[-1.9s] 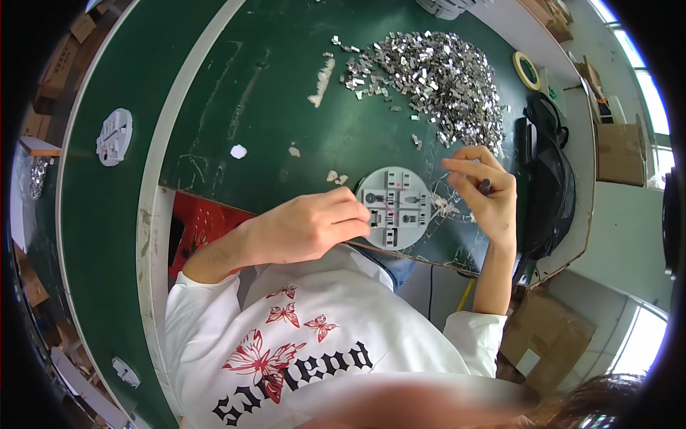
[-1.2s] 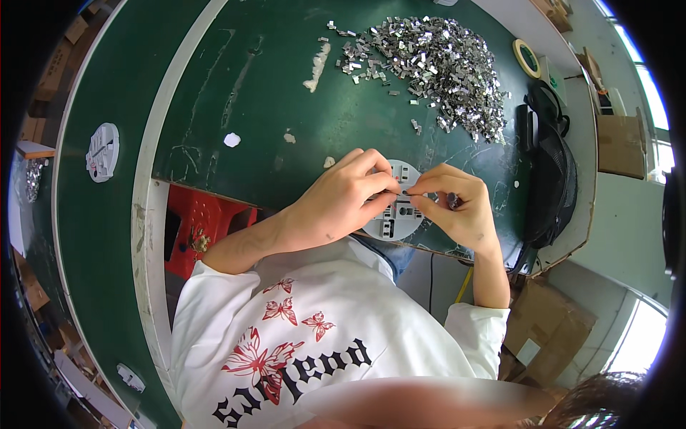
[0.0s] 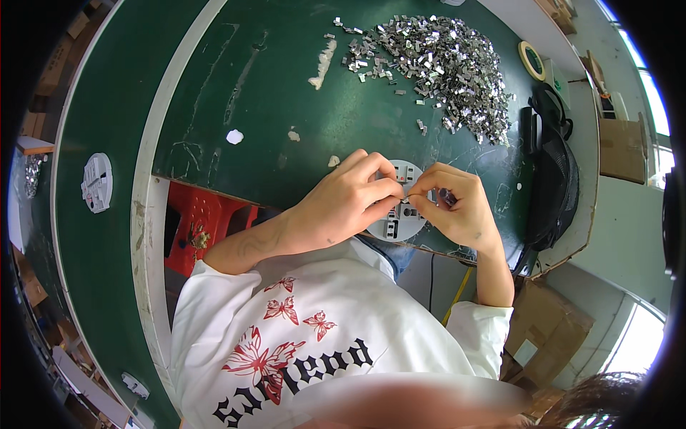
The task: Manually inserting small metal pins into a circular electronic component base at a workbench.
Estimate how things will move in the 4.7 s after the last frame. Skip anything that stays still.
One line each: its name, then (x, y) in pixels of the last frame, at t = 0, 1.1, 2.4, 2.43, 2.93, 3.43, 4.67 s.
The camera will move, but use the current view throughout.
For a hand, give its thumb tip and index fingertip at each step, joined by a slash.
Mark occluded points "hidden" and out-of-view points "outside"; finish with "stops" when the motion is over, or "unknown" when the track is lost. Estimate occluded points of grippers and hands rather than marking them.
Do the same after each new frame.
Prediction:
round grey plastic base: (393, 201) (393, 188) (398, 194) (399, 195) (403, 190) stops
small dark-handled hand tool: (446, 197) (415, 201) (509, 170) (524, 166) (443, 124) (449, 139) (444, 223)
small metal pin: (406, 198) (397, 179) hidden hidden hidden hidden hidden
small metal pin: hidden hidden hidden hidden (421, 119) (421, 122) (416, 198)
left hand: (392, 204)/(396, 197) (385, 185)/(389, 176) (391, 232)/(399, 153) (391, 233)/(400, 154) (394, 233)/(403, 150) (398, 230)/(402, 157) (402, 197)/(404, 190)
right hand: (416, 201)/(416, 195) (421, 199)/(408, 182) (488, 134)/(469, 177) (488, 129)/(471, 169) (428, 118)/(430, 114) (426, 130)/(428, 125) (421, 205)/(429, 202)

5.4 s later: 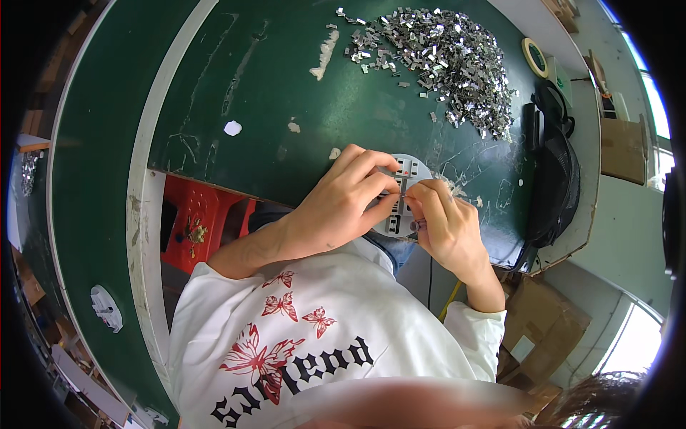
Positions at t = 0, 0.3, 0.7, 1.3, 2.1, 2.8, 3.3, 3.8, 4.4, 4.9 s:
round grey plastic base: (398, 195) (396, 195) (394, 203) (399, 209) (392, 208) (146, 83) (69, 130) stops
round grey plastic base: hidden hidden hidden hidden hidden outside outside outside (423, 184) (408, 195)
small dark-handled hand tool: (418, 224) (409, 217) (393, 210) (419, 195) (449, 225) (525, 238) (459, 151) (397, 93) (495, 170) (476, 191)
small metal pin: hidden hidden hidden hidden hidden hidden hidden hidden (455, 141) (426, 176)
left hand: (388, 197)/(392, 191) (382, 195)/(387, 188) (379, 196)/(385, 186) (383, 199)/(390, 180) (384, 236)/(397, 153) (199, 88)/(127, 65) outside outside (362, 194)/(384, 190) (393, 185)/(399, 176)
right hand: (416, 201)/(415, 191) (412, 203)/(411, 191) (408, 201)/(406, 193) (409, 189)/(420, 197) (429, 199)/(426, 225) (516, 209)/(491, 230) (467, 153)/(470, 158) (399, 96)/(400, 83) (462, 153)/(462, 141) (433, 182)/(434, 176)

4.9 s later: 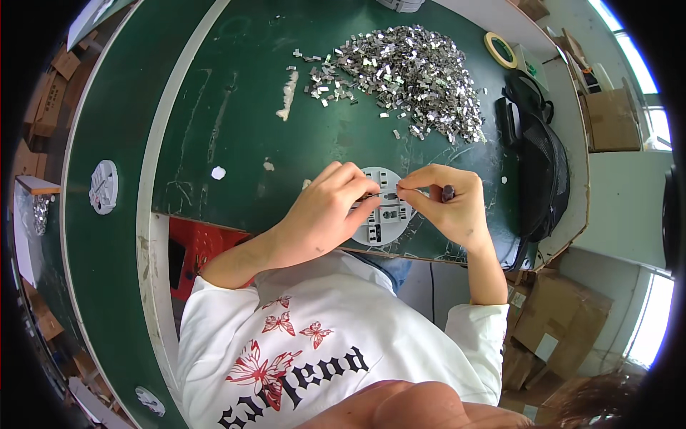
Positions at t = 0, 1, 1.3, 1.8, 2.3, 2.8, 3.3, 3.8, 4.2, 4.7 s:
small dark-handled hand tool: (448, 193) (411, 203) (398, 215) (391, 197) (429, 181) (477, 161) (418, 151) (437, 230) (422, 237) (419, 234)
small metal pin: (397, 189) (378, 195) (373, 196) (365, 197) hidden hidden hidden hidden hidden hidden
small metal pin: hidden hidden hidden hidden hidden hidden (397, 141) (390, 204) (387, 201) (384, 204)
right hand: (405, 193)/(403, 187) (394, 199)/(389, 192) (399, 210)/(383, 195) (383, 194)/(393, 202) (431, 149)/(427, 195) (431, 134)/(425, 173) (405, 143)/(400, 128) (399, 211)/(397, 200) (394, 210)/(393, 206) (393, 211)/(392, 206)

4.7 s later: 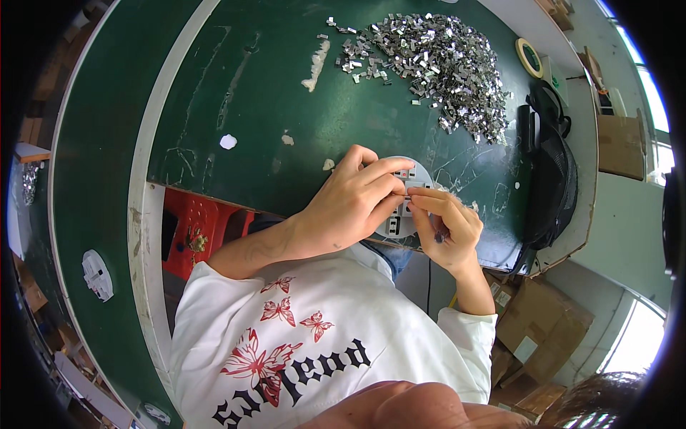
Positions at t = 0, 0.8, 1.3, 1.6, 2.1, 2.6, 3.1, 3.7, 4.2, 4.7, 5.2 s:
round grey plastic base: (398, 196) (397, 197) (396, 192) (398, 192) (396, 195) (335, 157) (69, 54) (71, 98) stops
round grey plastic base: hidden hidden hidden hidden hidden outside outside outside outside (398, 219) (395, 213)
small dark-handled hand tool: (439, 233) (424, 207) (417, 192) (479, 186) (472, 216) (527, 237) (503, 219) (443, 159) (395, 121) (487, 152) (463, 215)
small metal pin: (407, 197) (394, 190) (394, 182) hidden hidden hidden hidden hidden hidden hidden hidden
small metal pin: hidden hidden hidden hidden hidden hidden hidden hidden hidden (440, 134) (414, 204)
left hand: (394, 200)/(397, 193) (382, 196)/(381, 187) (382, 186)/(384, 177) (389, 213)/(395, 158) (389, 234)/(405, 152) (329, 184)/(319, 96) (152, 46)/(128, 45) outside outside (336, 228)/(356, 232) (383, 216)/(391, 206)
right hand: (415, 205)/(417, 200) (407, 194)/(404, 190) (406, 189)/(404, 182) (441, 167)/(442, 197) (461, 178)/(438, 219) (520, 211)/(492, 233) (481, 189)/(478, 214) (389, 95)/(379, 78) (394, 119)/(383, 105) (443, 148)/(442, 136) (424, 209)/(421, 204)

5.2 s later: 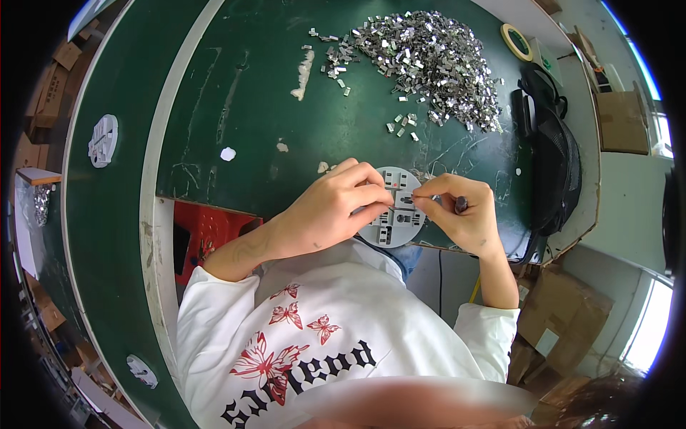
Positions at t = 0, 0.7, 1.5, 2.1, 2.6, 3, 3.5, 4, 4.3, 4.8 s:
round grey plastic base: (390, 207) (391, 207) (390, 207) (388, 205) (389, 203) (393, 203) (392, 202) (390, 188) stops
small dark-handled hand tool: (461, 204) (454, 210) (444, 206) (412, 221) (449, 205) (494, 184) (458, 178) (449, 137) (445, 147) (461, 191)
small metal pin: (411, 197) (404, 204) (400, 201) (389, 196) hidden hidden hidden hidden hidden hidden
small metal pin: hidden hidden hidden hidden hidden hidden hidden (416, 130) (423, 141) (411, 180)
left hand: (381, 212)/(388, 202) (387, 212)/(392, 202) (387, 210)/(393, 200) (377, 203)/(379, 194) (378, 203)/(379, 191) (389, 241)/(392, 163) (390, 244)/(394, 162) (388, 232)/(386, 147) (390, 220)/(389, 145) (391, 190)/(396, 180)
right hand: (421, 202)/(418, 196) (416, 209)/(413, 202) (410, 203)/(406, 197) (413, 214)/(401, 198) (404, 209)/(398, 199) (460, 158)/(455, 204) (438, 155)/(430, 202) (431, 127)/(436, 127) (427, 142)/(425, 132) (421, 187)/(418, 176)

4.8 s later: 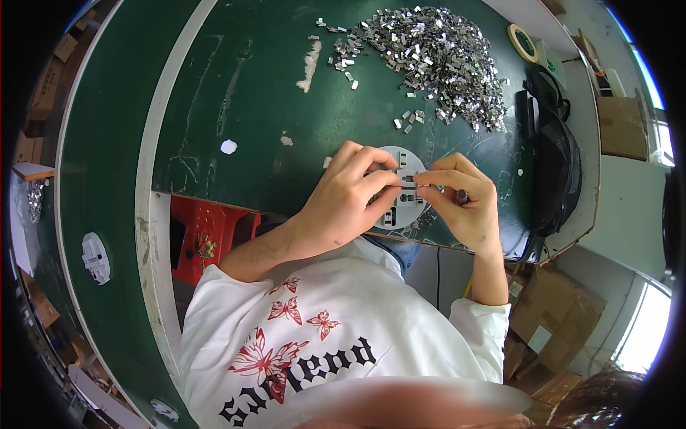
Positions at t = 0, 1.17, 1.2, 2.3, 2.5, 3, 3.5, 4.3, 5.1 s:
round grey plastic base: (393, 188) (394, 187) (394, 187) (391, 188) (390, 189) (390, 187) (390, 187) (380, 182) (106, 126)
small dark-handled hand tool: (462, 196) (455, 219) (454, 219) (418, 209) (406, 205) (397, 198) (431, 204) (510, 219) (415, 129)
small metal pin: (413, 183) (411, 188) (413, 189) (389, 185) (386, 183) hidden hidden hidden hidden
left hand: (391, 193)/(397, 183) (395, 200)/(401, 189) (393, 197)/(399, 186) (376, 189)/(377, 181) (375, 188)/(374, 180) (374, 185)/(375, 175) (391, 226)/(388, 143) (375, 221)/(373, 131) (164, 19)/(151, 5)
right hand: (421, 191)/(419, 180) (418, 202)/(419, 194) (418, 200)/(420, 191) (412, 196)/(402, 184) (411, 199)/(400, 185) (406, 197)/(400, 186) (479, 157)/(454, 204) (511, 187)/(467, 213) (409, 128)/(412, 117)

